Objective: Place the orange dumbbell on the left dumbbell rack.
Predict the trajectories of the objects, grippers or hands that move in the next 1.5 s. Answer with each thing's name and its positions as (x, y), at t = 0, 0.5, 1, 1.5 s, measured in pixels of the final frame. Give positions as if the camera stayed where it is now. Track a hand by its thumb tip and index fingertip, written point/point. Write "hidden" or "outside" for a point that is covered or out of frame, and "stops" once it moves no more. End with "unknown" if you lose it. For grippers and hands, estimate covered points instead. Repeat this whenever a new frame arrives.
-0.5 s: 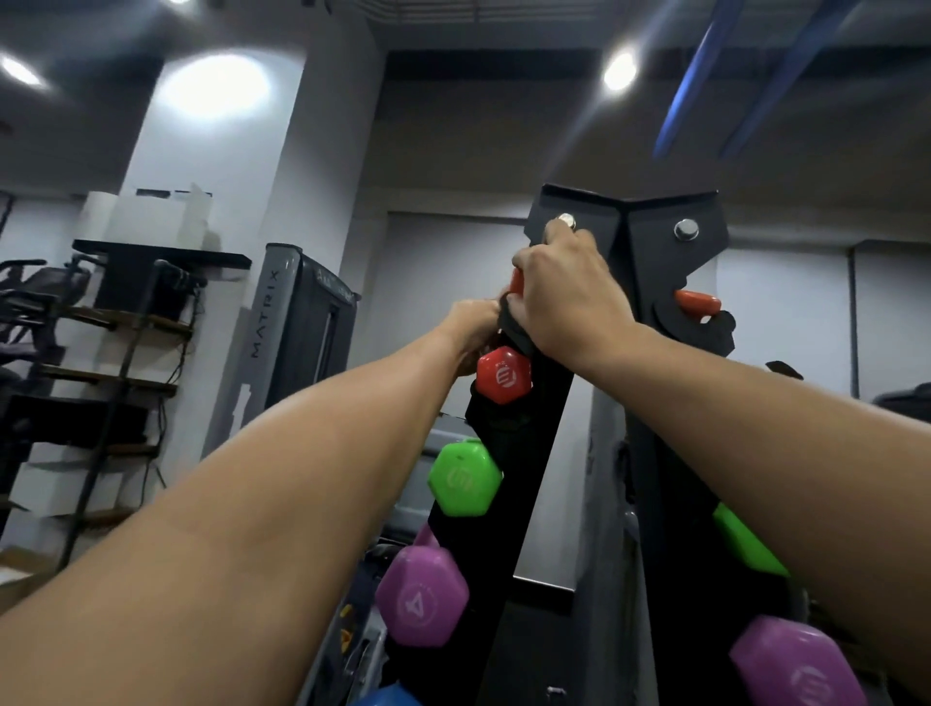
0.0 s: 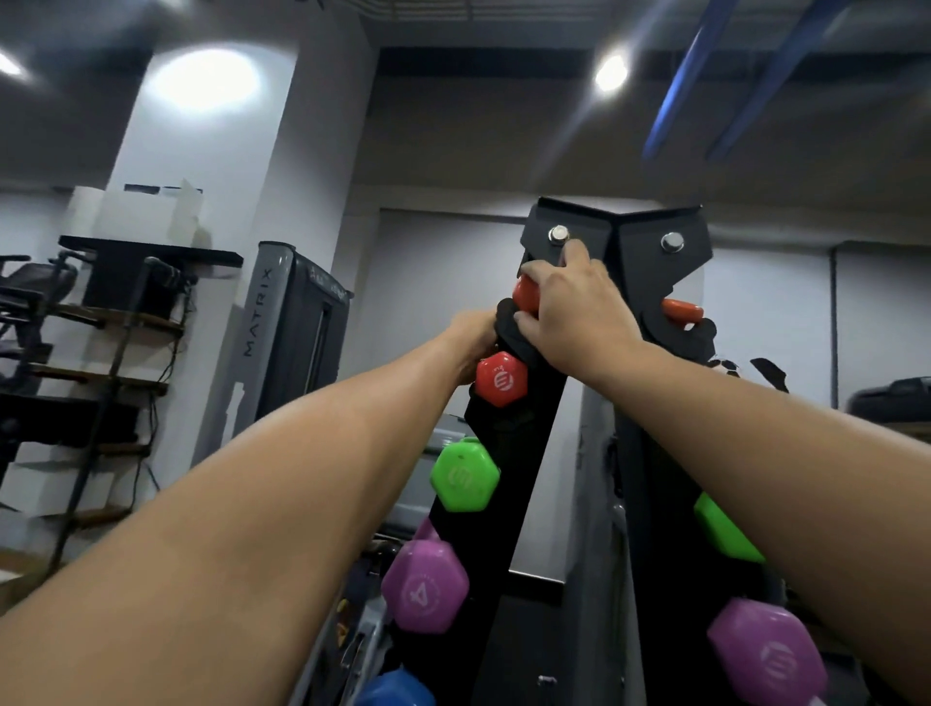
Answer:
left hand: (514, 326)/(513, 334) (517, 355)/(509, 360) (514, 282)/(501, 287) (558, 146)/(529, 169)
right hand: (523, 308)/(533, 276) (606, 370)/(617, 364) (701, 326)/(720, 313) (648, 199)/(650, 189)

